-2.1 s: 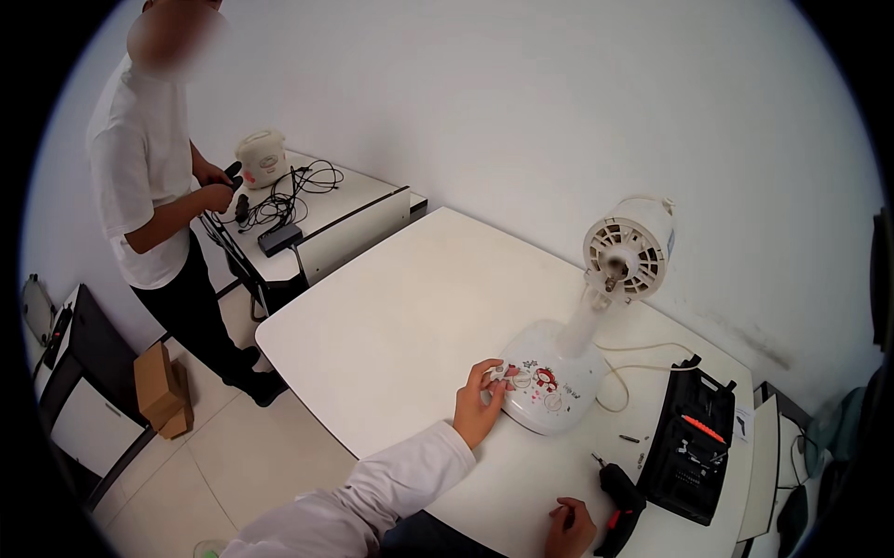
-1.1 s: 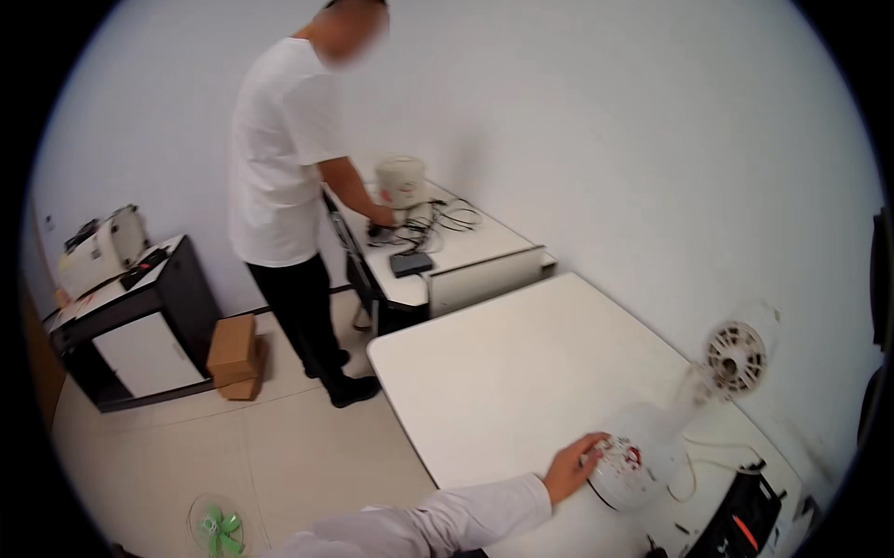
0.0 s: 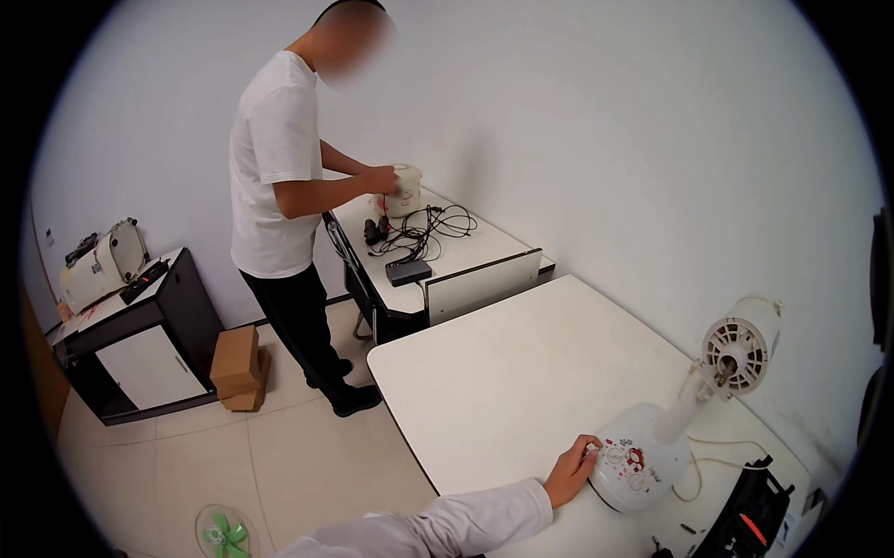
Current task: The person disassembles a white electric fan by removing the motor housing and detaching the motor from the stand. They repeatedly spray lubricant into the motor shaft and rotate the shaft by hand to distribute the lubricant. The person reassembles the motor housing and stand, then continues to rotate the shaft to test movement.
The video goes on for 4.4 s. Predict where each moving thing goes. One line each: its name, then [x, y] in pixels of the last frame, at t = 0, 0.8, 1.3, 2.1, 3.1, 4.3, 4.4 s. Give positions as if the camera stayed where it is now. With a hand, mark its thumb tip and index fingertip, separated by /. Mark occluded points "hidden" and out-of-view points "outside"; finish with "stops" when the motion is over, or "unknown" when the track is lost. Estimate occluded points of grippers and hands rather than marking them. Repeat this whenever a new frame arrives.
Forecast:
metal bolt with white wing knob: [592, 449] [587, 456] [580, 449] [587, 450] [599, 483] hidden hidden
left hand: [595, 451]/[599, 444] [589, 458]/[592, 451] [582, 453]/[590, 447] [591, 450]/[595, 447] [593, 487]/[601, 479] [586, 496]/[592, 480] [590, 505]/[600, 485]

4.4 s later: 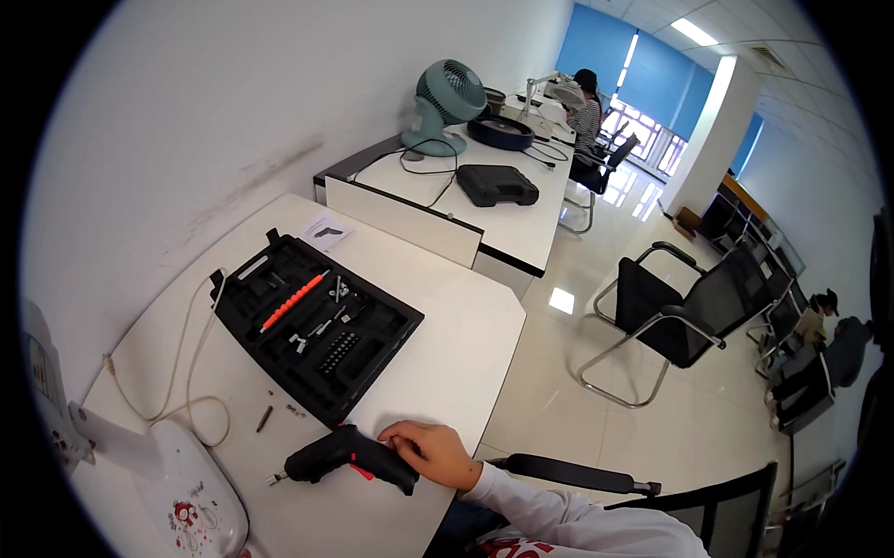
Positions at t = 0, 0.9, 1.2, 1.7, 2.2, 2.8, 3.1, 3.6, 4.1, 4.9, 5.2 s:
left hand: outside outside outside/[258, 556] outside outside outside outside outside outside outside/[284, 557] outside/[289, 547]
right hand: [398, 441]/[387, 437] [402, 426]/[395, 429] [403, 423]/[396, 426] [408, 423]/[400, 427] [409, 423]/[400, 427] [411, 424]/[398, 427] [409, 423]/[398, 426] [410, 423]/[399, 427] [411, 423]/[400, 426] outside outside

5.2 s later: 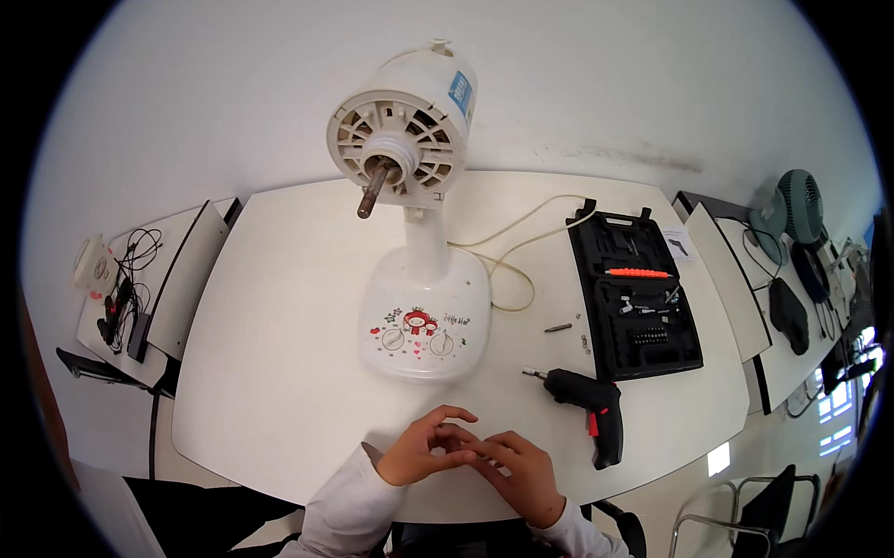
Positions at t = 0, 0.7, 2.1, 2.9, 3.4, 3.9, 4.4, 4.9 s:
metal bolt with white wing knob: [475, 444] [494, 444] [566, 298] [558, 301] stops
left hand: [472, 457]/[473, 420] [478, 448]/[473, 443] [455, 426]/[460, 416] [451, 427]/[458, 420] [455, 426]/[461, 418] [453, 423]/[460, 414] [449, 426]/[457, 418] [375, 376]/[365, 343]
right hand: [476, 461]/[473, 442] [502, 449]/[504, 434] [570, 299]/[572, 294] [643, 304]/[643, 299] [646, 295]/[643, 278] unknown

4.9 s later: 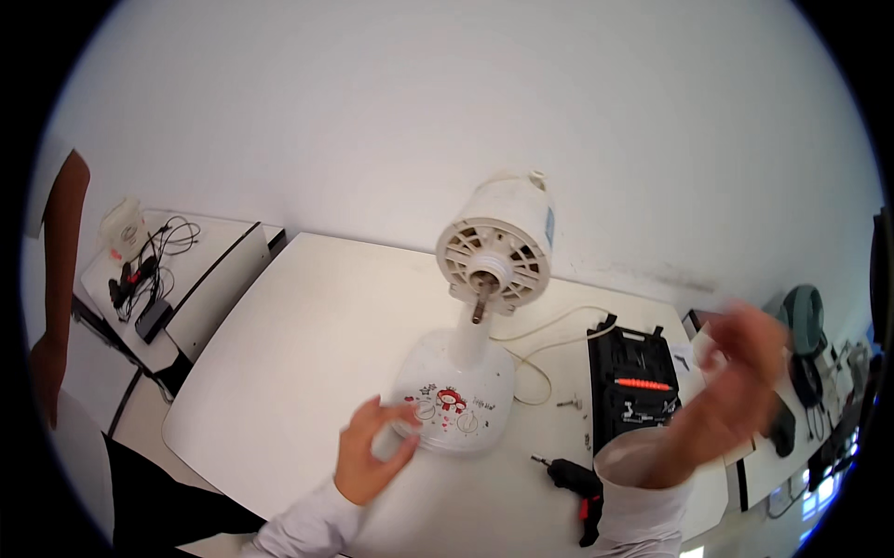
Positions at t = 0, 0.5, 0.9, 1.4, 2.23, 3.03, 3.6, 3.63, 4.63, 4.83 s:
white electric fan with bare motor head: [499, 246] [515, 246] [512, 250] [517, 253] [518, 247] [520, 233] [468, 215] [465, 216] [452, 222] [455, 222]
left hand: [421, 437]/[423, 407] [470, 320]/[448, 253] [478, 334]/[449, 254] [459, 307]/[447, 258] [465, 312]/[462, 265] [481, 298]/[454, 246] [450, 289]/[452, 254] [444, 287]/[450, 254] [412, 280]/[435, 251] [416, 287]/[436, 256]
right hand: [695, 378]/[734, 314] [527, 316]/[574, 240] [541, 297]/[572, 247] [547, 299]/[557, 264] [516, 316]/[532, 282] [523, 306]/[541, 273] [505, 317]/[524, 282] [500, 318]/[520, 282] [562, 287]/[527, 222] [564, 289]/[534, 224]

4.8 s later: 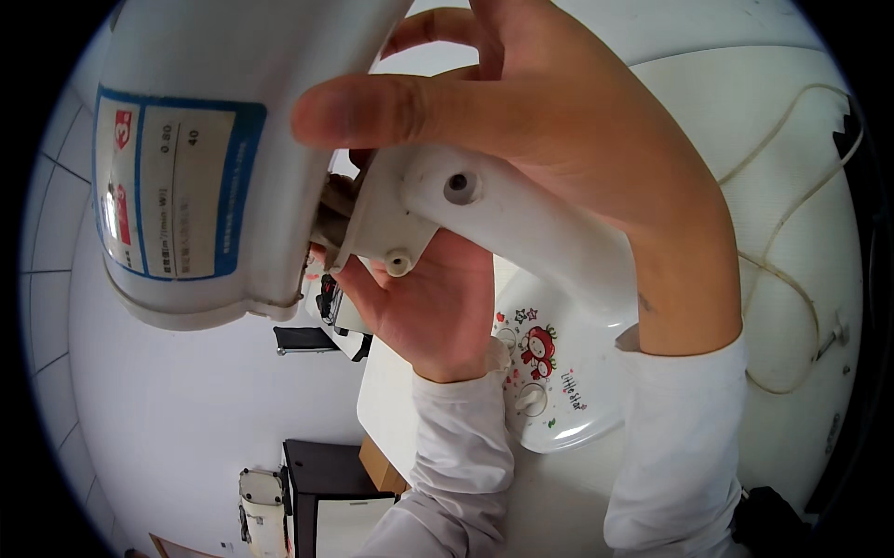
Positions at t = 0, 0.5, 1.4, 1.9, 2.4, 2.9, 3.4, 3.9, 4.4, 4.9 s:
white electric fan with bare motor head: [230, 153] [239, 135] [243, 149] [239, 145] [340, 89] [272, 108] [312, 70] [320, 57] [313, 68] [187, 144]
left hand: [321, 249]/[339, 169] [311, 255]/[341, 165] [287, 277]/[324, 165] [290, 268]/[329, 167] [369, 237]/[425, 153] [370, 256]/[416, 182] [482, 253]/[447, 193] [466, 249]/[443, 179] [477, 253]/[393, 165] [202, 343]/[256, 159]
right hand: [343, 31]/outside outside [449, 16]/outside [351, 61]/[381, 11] [295, 23]/outside [202, 263]/outside [224, 215]/outside [169, 200]/outside [226, 218]/outside [210, 368]/outside

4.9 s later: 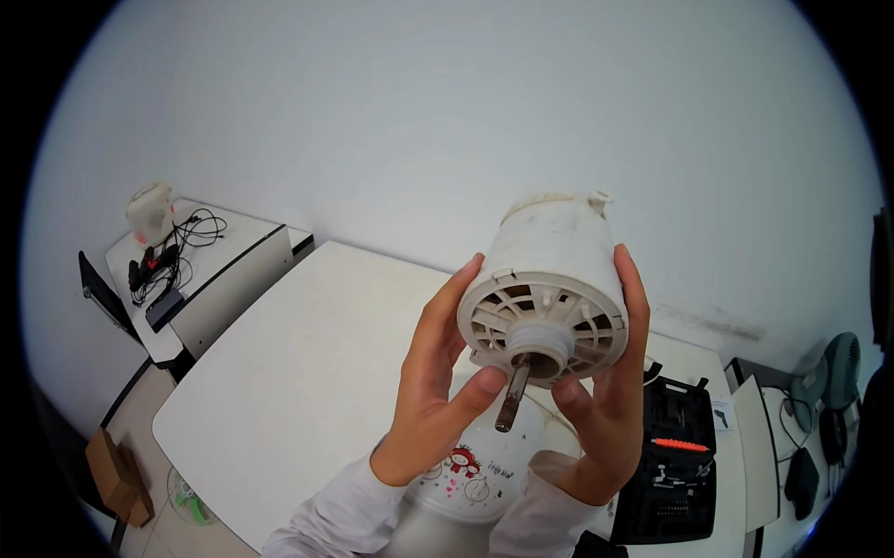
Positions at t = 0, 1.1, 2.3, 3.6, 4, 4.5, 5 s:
left hand: [509, 375]/[467, 264] [538, 444]/[464, 242] [531, 439]/[467, 252] [489, 373]/[466, 255] [469, 358]/[487, 243] [482, 351]/[488, 231] [478, 353]/[481, 236]
right hand: [549, 389]/[616, 259] [626, 325]/[618, 254] [663, 220]/[633, 183] [623, 239]/[586, 200] [610, 238]/[584, 195] [605, 233]/[583, 200] [596, 220]/[581, 190]

